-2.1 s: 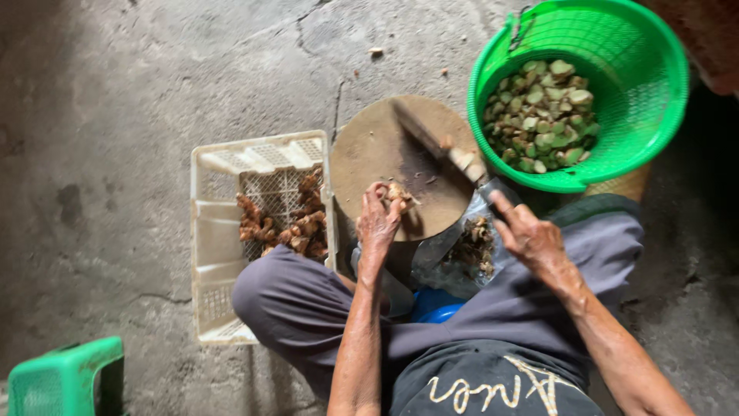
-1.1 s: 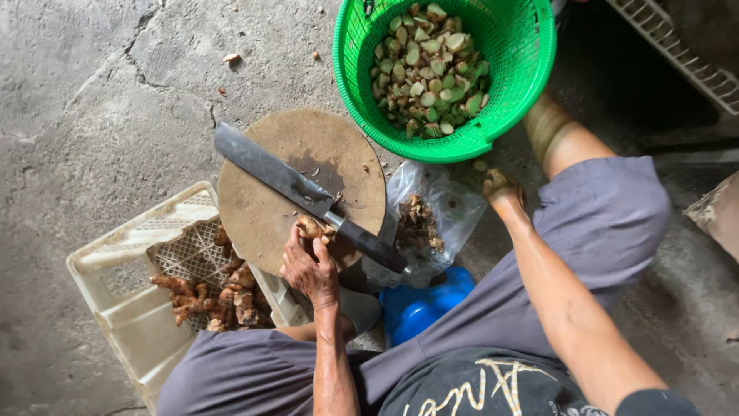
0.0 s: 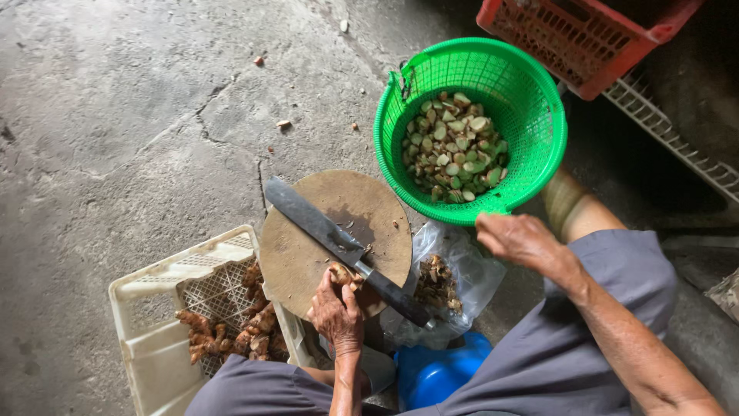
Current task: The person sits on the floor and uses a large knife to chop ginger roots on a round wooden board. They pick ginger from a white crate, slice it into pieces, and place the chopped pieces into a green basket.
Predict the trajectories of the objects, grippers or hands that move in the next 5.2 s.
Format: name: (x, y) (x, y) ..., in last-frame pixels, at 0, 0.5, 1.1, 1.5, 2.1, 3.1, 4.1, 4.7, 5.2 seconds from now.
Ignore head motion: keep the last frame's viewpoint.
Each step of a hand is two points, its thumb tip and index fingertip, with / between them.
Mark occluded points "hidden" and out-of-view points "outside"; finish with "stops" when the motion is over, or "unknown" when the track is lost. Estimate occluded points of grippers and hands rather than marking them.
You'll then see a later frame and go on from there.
large knife with black handle: (343, 246) (343, 246) (368, 237) (364, 249) (345, 252) (339, 262) (398, 228) (375, 237) (372, 236)
stubby trimmed ginger root: (344, 275) (348, 269) (339, 267) (341, 268) (353, 281) (346, 291) (345, 255) (338, 262) (338, 262)
left hand: (346, 287)/(327, 271) (357, 282)/(332, 265) (349, 274)/(323, 263) (348, 277)/(326, 264) (359, 292)/(338, 280) (331, 294)/(339, 280) (345, 263)/(331, 246) (392, 314)/(388, 313) (366, 312)/(373, 307)
right hand: (480, 238)/(483, 227) (390, 303)/(384, 271) (428, 285)/(412, 249) (415, 303)/(407, 273) (400, 304)/(390, 271) (392, 313)/(380, 282) (454, 298)/(448, 256) (431, 289)/(420, 254) (426, 286)/(415, 253)

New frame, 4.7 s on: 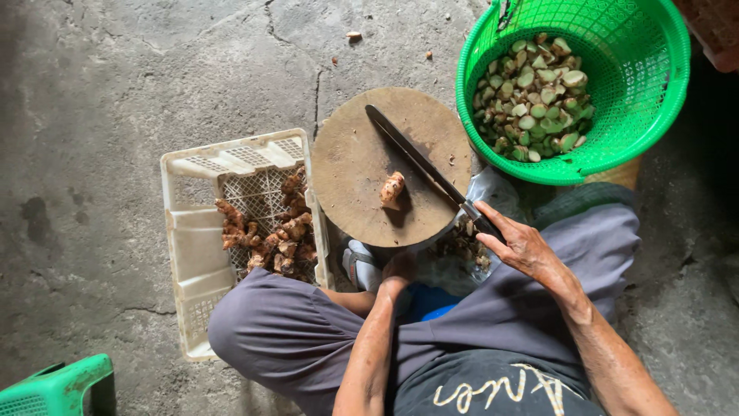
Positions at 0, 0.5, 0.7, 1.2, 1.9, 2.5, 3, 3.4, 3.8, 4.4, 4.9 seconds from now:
large knife with black handle: (434, 173) (431, 172) (419, 174) (400, 165) (398, 128) (403, 163) (396, 168) (398, 171) (393, 156) (394, 171) (394, 153)
stubby trimmed ginger root: (393, 188) (393, 188) (388, 190) (410, 194) (399, 188) (403, 194) (405, 194) (406, 196) (409, 194) (407, 195) (403, 191)
left hand: (420, 258)/(414, 257) (408, 244)/(414, 242) (388, 205)/(375, 190) (402, 211)/(393, 190) (391, 206)/(385, 189) (395, 206)/(393, 194) (401, 206)/(396, 200) (403, 209)/(399, 203) (404, 208)/(402, 203) (405, 204)/(403, 201) (395, 198)/(391, 192)
right hand: (480, 239)/(480, 201) (477, 235)/(475, 199) (465, 241)/(466, 204) (448, 229)/(446, 195) (457, 226)/(461, 187) (451, 230)/(451, 196) (446, 230)/(441, 197) (448, 232)/(443, 198) (451, 234)/(448, 201) (447, 234)/(440, 201) (449, 227)/(446, 193)

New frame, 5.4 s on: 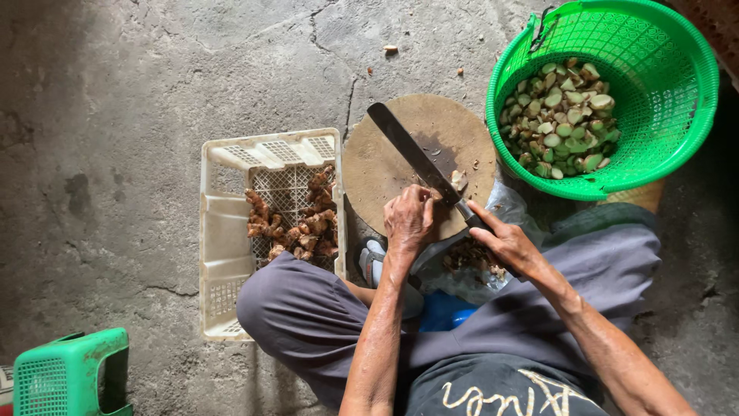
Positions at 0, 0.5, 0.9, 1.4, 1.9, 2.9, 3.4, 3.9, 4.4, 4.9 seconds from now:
large knife with black handle: (428, 172) (418, 153) (421, 159) (425, 178) (500, 166) (438, 156) (418, 182) (480, 158) (468, 179) (406, 186)
stubby trimmed ginger root: (434, 198) (433, 193) (430, 194) (421, 201) (437, 194) (434, 194) (423, 194) (408, 193) stops
left hand: (431, 200)/(426, 194) (428, 201)/(423, 196) (429, 201)/(422, 196) (417, 202)/(411, 196) (437, 198)/(436, 191) (432, 200)/(429, 193) (428, 205)/(420, 193) (451, 194)/(440, 170) (448, 233)/(448, 226) (410, 204)/(401, 193)
right hand: (474, 233)/(472, 203) (474, 239)/(475, 206) (476, 241)/(475, 207) (476, 242)/(473, 211) (532, 241)/(544, 205) (486, 232)/(488, 198) (465, 243)/(458, 213) (517, 242)/(523, 204) (508, 255)/(516, 217) (457, 244)/(450, 212)

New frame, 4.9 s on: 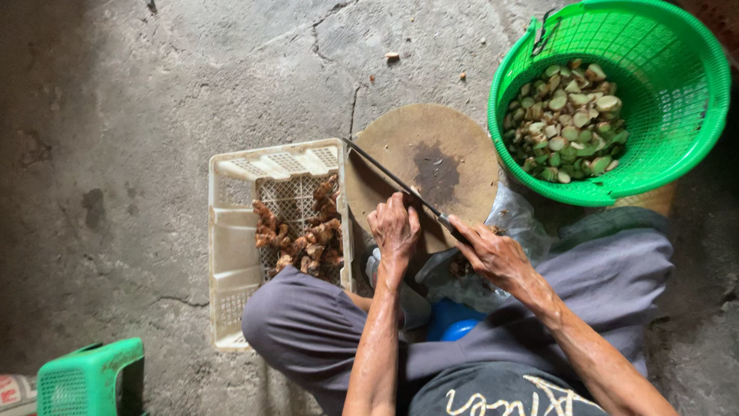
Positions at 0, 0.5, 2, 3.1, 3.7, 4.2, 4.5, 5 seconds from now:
large knife with black handle: (408, 190) (426, 199) (467, 203) (471, 153) (477, 150) (475, 151) (467, 157) (471, 175)
branched reddish ginger root: hidden hidden hidden (313, 244) (313, 244) (297, 249) (256, 254) (427, 184)
left hand: (412, 207)/(404, 196) (415, 205)/(409, 195) (449, 145)/(430, 114) (262, 301)/(264, 295) (319, 259)/(309, 255) (295, 263)/(308, 265) (247, 271)/(263, 260) (405, 209)/(418, 209)
right hand: (459, 247)/(452, 215) (481, 260)/(475, 226) (507, 272)/(512, 236) (509, 224)/(520, 197) (515, 221)/(524, 195) (508, 218)/(518, 193) (501, 223)/(512, 197) (493, 240)/(505, 209)

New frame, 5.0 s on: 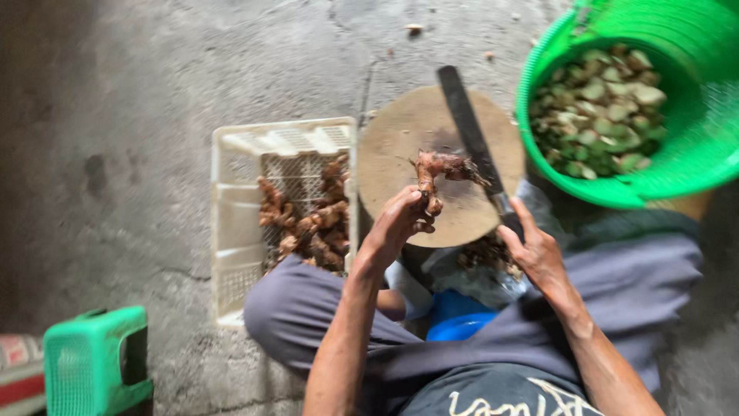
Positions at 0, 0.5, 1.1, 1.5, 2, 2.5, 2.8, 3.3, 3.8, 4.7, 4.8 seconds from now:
large knife with black handle: (484, 162) (470, 129) (454, 184) (572, 175) (602, 174) (506, 174) (475, 170) (469, 170) (450, 173) stops
branched reddish ginger root: (439, 171) (443, 195) (424, 194) (424, 169) (527, 201) (476, 215) (454, 194) (443, 193) (443, 197) (454, 204) (451, 198)
left hand: (414, 197)/(428, 196) (440, 228)/(438, 223) (426, 218)/(429, 213) (415, 180)/(430, 174) (510, 218)/(512, 204) (455, 233)/(457, 211) (440, 209)/(437, 192) (431, 191)/(419, 189) (430, 199)/(428, 191) (446, 235)/(442, 205) (444, 232)/(443, 203)
right hand: (502, 231)/(517, 199) (506, 244)/(524, 207) (489, 250)/(496, 214) (583, 272)/(605, 230) (602, 274)/(629, 234) (540, 265)/(557, 226) (517, 255)/(527, 216) (508, 252)/(518, 213) (491, 239)/(495, 204) (498, 246)/(499, 211) (495, 248)/(497, 212)

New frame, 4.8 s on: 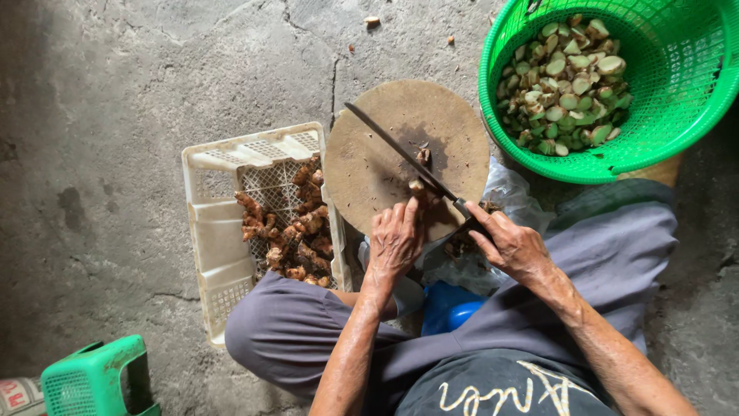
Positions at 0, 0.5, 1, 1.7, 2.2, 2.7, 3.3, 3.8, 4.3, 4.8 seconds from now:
large knife with black handle: (415, 164) (404, 178) (414, 151) (461, 145) (544, 137) (414, 155) (424, 163) (423, 162) (425, 162) (420, 167)
branched reddish ginger root: (421, 193) (419, 197) (422, 192) (382, 147) (510, 207) (412, 180) (414, 180) (430, 188) stops
left hand: (420, 227)/(414, 199) (418, 228)/(412, 201) (419, 222)/(414, 201) (392, 165)/(380, 147) (501, 237)/(501, 206) (402, 196)/(392, 173) (414, 195)/(404, 182) (435, 202)/(427, 183) (436, 204)/(429, 181) (434, 206)/(424, 190)
right hand: (472, 238)/(469, 202) (469, 239)/(462, 206) (474, 237)/(475, 201) (509, 236)/(515, 193) (567, 244)/(585, 201) (472, 230)/(472, 192) (471, 234)/(474, 198) (469, 227)/(467, 190) stops

